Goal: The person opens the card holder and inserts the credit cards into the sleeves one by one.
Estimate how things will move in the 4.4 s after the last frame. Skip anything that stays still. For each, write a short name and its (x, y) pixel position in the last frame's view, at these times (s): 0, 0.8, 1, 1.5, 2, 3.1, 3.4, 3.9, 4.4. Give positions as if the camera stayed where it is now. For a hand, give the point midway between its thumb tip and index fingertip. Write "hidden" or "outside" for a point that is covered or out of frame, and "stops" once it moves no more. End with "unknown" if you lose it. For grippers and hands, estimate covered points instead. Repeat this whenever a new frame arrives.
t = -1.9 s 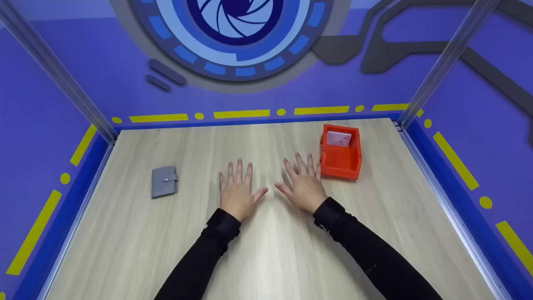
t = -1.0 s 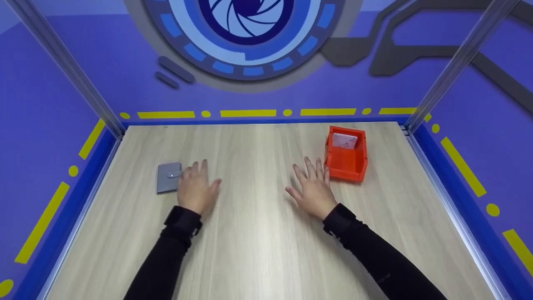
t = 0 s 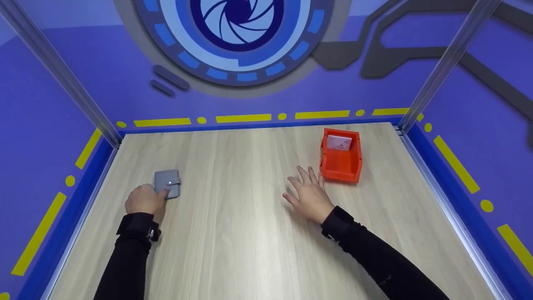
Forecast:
gray card holder: (167, 184) (200, 173) (217, 175) (255, 179) (272, 181) (271, 179) (269, 176) (269, 173) (271, 178)
left hand: (166, 198) (198, 180) (215, 182) (252, 188) (270, 191) (275, 192) (271, 190) (266, 185) (266, 185)
right hand: (289, 190) (293, 187) (290, 187) (286, 186) (282, 188) (281, 186) (281, 184) (290, 174) (287, 179)

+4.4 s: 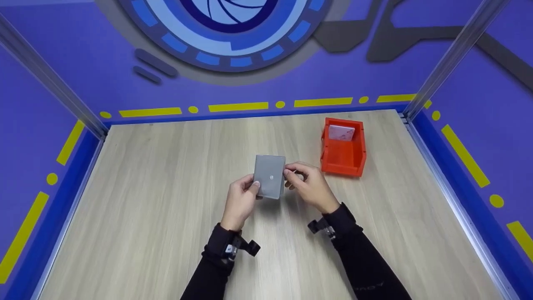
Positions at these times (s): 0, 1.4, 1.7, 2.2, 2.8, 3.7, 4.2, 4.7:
gray card holder: (269, 177) (282, 185) (281, 187) (281, 188) (278, 187) (277, 197) stops
left hand: (263, 182) (272, 185) (273, 188) (275, 191) (268, 193) (258, 198) stops
right hand: (286, 175) (293, 183) (295, 184) (299, 184) (299, 183) (303, 193) (301, 189) (303, 181)

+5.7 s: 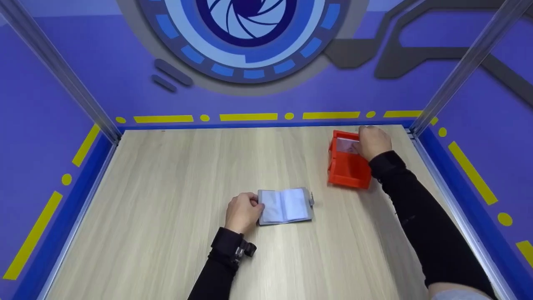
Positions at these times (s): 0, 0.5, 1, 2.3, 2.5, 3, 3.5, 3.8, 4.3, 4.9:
pale pink credit card: (348, 146) (348, 146) (348, 146) (345, 132) (337, 141) (297, 185) (289, 201) stops
right hand: (359, 144) (361, 140) (361, 139) (355, 144) (346, 152) (310, 196) (304, 210) stops

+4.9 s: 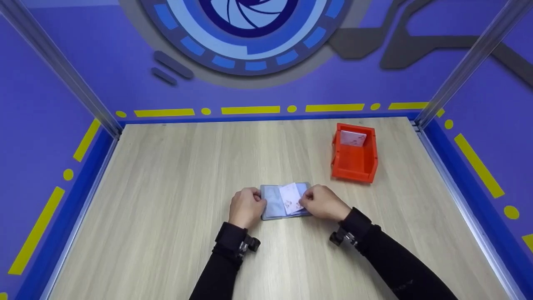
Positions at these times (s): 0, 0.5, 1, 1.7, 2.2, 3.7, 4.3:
pale pink credit card: (291, 198) (293, 197) (291, 196) (288, 197) (284, 195) (275, 199) (274, 200)
right hand: (309, 206) (310, 204) (309, 204) (306, 205) (302, 204) (291, 210) (288, 213)

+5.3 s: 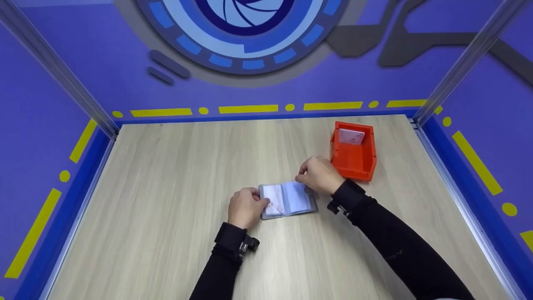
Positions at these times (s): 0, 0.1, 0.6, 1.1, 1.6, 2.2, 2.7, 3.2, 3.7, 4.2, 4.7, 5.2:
right hand: (300, 181) (299, 183) (302, 187) (302, 188) (300, 186) (295, 184) (279, 187) (274, 192) (277, 189) (307, 151) (360, 135) (367, 136)

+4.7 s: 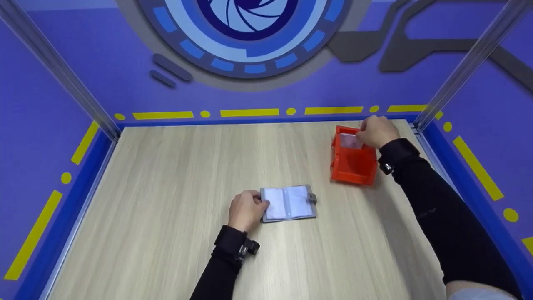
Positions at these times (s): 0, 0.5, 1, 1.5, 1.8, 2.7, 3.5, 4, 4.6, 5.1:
pale pink credit card: (351, 141) (352, 141) (351, 141) (351, 141) (352, 141) (357, 138) (346, 114) (322, 125) (303, 158) (293, 183)
right hand: (361, 140) (367, 141) (366, 139) (367, 137) (368, 136) (372, 143) (359, 132) (334, 143) (316, 176) (309, 200)

